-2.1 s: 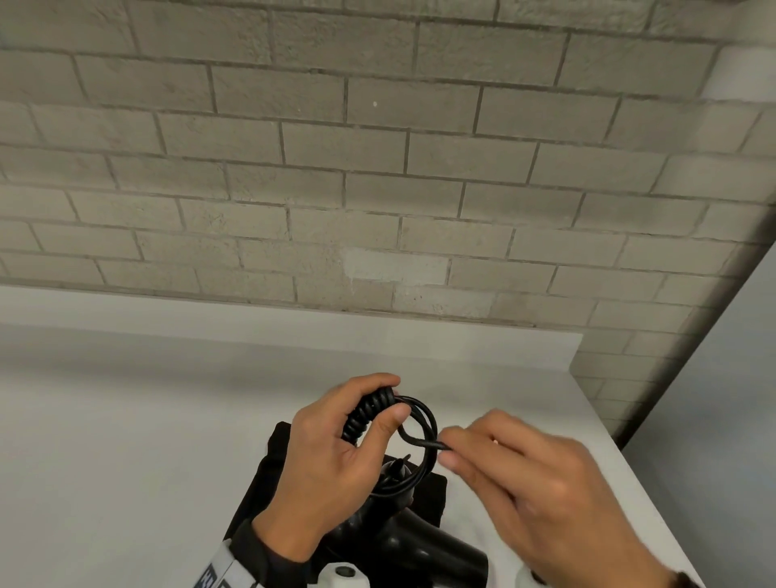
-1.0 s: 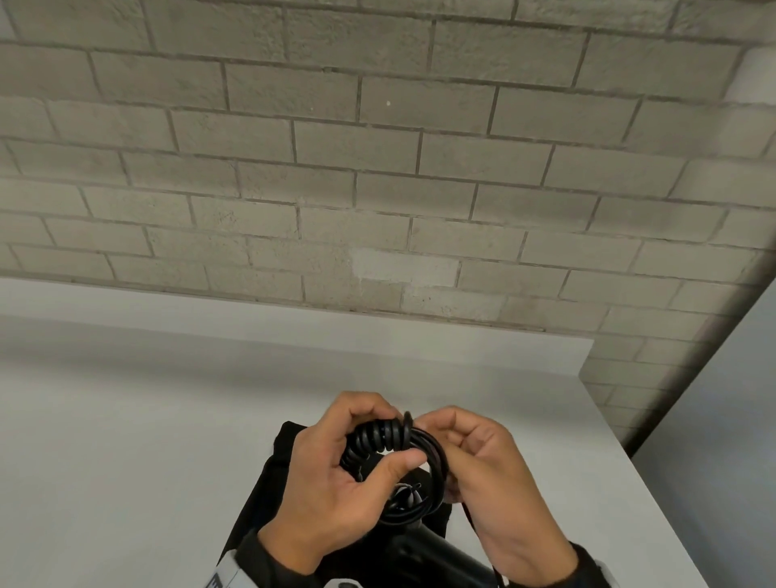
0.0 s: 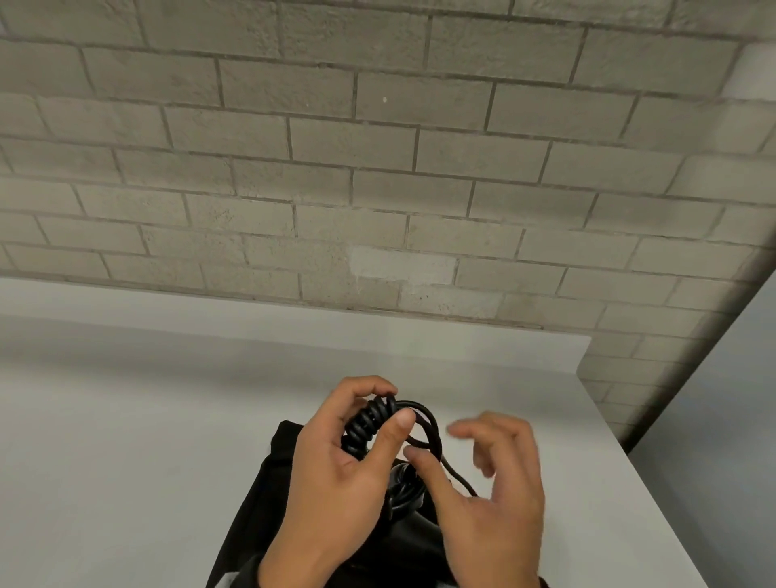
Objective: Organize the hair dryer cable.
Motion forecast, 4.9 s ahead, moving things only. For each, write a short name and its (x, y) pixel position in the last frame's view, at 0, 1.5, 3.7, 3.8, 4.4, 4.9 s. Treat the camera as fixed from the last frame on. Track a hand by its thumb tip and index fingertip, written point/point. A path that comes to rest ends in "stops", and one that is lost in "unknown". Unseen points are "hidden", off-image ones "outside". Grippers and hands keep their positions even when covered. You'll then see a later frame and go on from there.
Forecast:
left hand: (417, 424)/(408, 401) (401, 397)/(398, 378) unknown
right hand: (407, 458)/(426, 438) (466, 440)/(450, 461) unknown

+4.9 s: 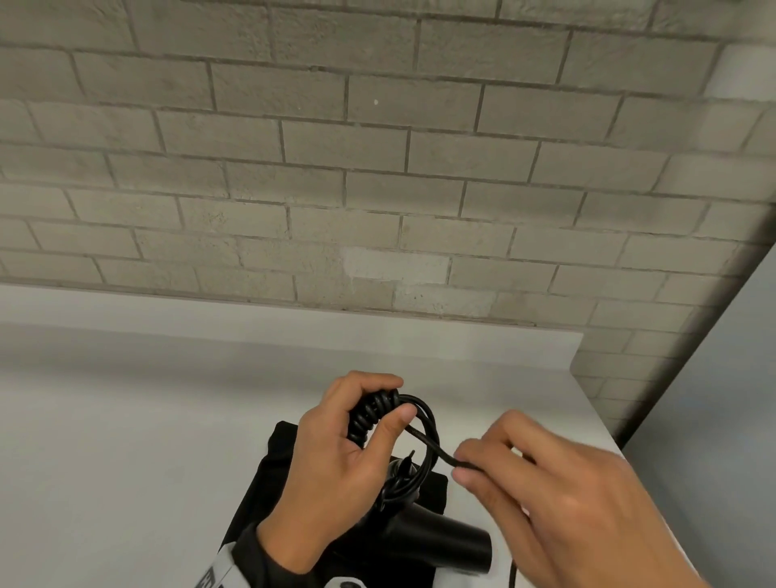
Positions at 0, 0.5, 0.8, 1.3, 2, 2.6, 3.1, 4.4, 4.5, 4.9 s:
black hair dryer with coiled power cord: (401, 483) (402, 495) (398, 496) (385, 495) (387, 499) (399, 485) (402, 488) (388, 475) stops
left hand: (411, 408)/(404, 388) (424, 460)/(408, 414) (412, 449)/(394, 415) (400, 431)/(379, 401) (419, 423)/(417, 401) (420, 425)/(406, 395) (413, 420)/(400, 391) (387, 401)/(380, 384) (384, 402)/(378, 381) (381, 396)/(371, 377)
right hand: (463, 463)/(461, 471) (436, 369)/(433, 387) (413, 384)/(396, 392) (400, 480)/(390, 445) (403, 466)/(403, 457) (406, 452)/(394, 449) (417, 449)/(426, 485) (477, 486)/(433, 498) (466, 541)/(445, 555) (448, 553)/outside

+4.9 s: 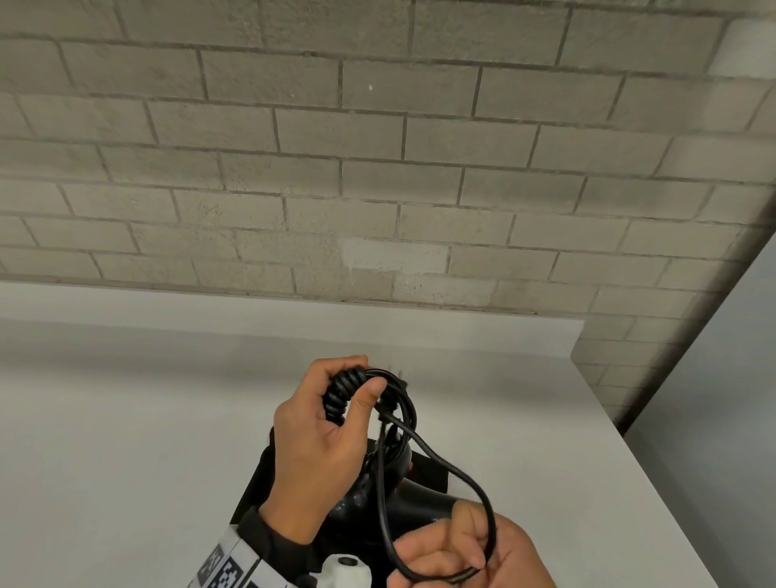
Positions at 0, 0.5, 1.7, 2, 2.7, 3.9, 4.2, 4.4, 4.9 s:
black hair dryer with coiled power cord: (388, 461) (378, 465) (405, 481) (406, 480) (403, 504) (398, 492) (393, 482) (396, 477) (403, 493)
left hand: (378, 385)/(368, 366) (377, 391)/(364, 371) (418, 413)/(403, 389) (415, 420)/(405, 388) (442, 468)/(409, 423) (421, 424)/(406, 404) (410, 404)/(403, 372) (407, 401)/(398, 379) (427, 410)/(411, 385)
right hand: (448, 539)/(445, 577) (555, 488)/(528, 442) (416, 517)/(417, 472) (462, 449)/(444, 440) (427, 402)/(426, 401) (405, 466)/(403, 448) (398, 450)/(427, 423) (399, 441)/(402, 423) (409, 430)/(406, 455)

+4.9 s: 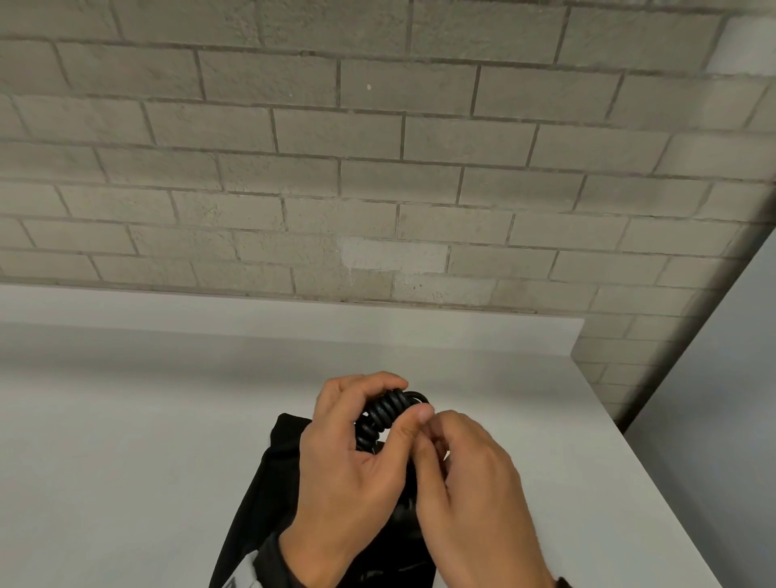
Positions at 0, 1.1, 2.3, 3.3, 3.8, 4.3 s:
black hair dryer with coiled power cord: (405, 495) (405, 473) (378, 457) (399, 483) (407, 495) (408, 493)
left hand: (428, 411)/(413, 386) (409, 408)/(408, 380) (379, 389)/(377, 370) (405, 423)/(412, 395) (435, 456)/(417, 422) (423, 452)/(406, 413)
right hand: (411, 431)/(408, 456) (460, 431)/(426, 455) (518, 535)/(474, 485) (465, 436)/(460, 439) (434, 402)/(433, 383) (436, 414)/(413, 426)

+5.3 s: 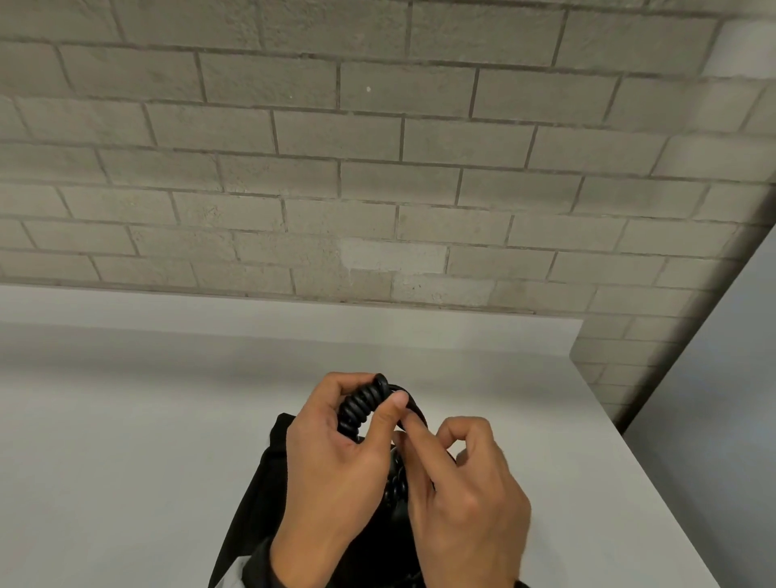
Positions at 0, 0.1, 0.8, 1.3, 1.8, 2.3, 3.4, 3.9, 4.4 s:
black hair dryer with coiled power cord: (395, 483) (395, 481) (394, 469) (380, 468) (383, 456) (384, 457) (369, 453) (376, 485) (371, 474)
left hand: (408, 399)/(393, 390) (408, 396)/(391, 390) (405, 397)/(400, 363) (389, 386)/(382, 363) (380, 380)/(372, 359) (383, 383)/(380, 369) (367, 377)/(369, 358) (413, 455)/(395, 387) (390, 404)/(378, 393)
right hand: (396, 441)/(391, 419) (398, 447)/(388, 419) (402, 414)/(427, 462) (393, 458)/(394, 459) (394, 527)/(412, 514) (501, 514)/(456, 461) (590, 566)/(555, 496) (573, 420)/(531, 368) (485, 456)/(480, 422)

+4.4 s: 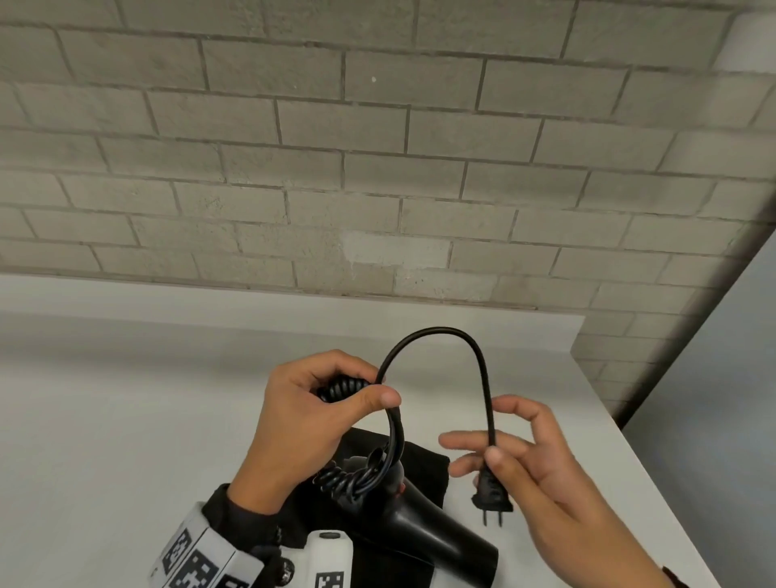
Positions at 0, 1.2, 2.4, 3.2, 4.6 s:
black hair dryer with coiled power cord: (376, 466) (373, 475) (380, 476) (388, 512) (397, 488)
left hand: (395, 397)/(383, 385) (404, 379)/(384, 375) (422, 406)/(410, 374) (442, 502)/(423, 451) (421, 435)/(421, 419)
right hand: (490, 449)/(485, 415) (393, 468)/(400, 409) (399, 482)/(405, 489) (465, 374)/(460, 394) (460, 401)/(453, 389)

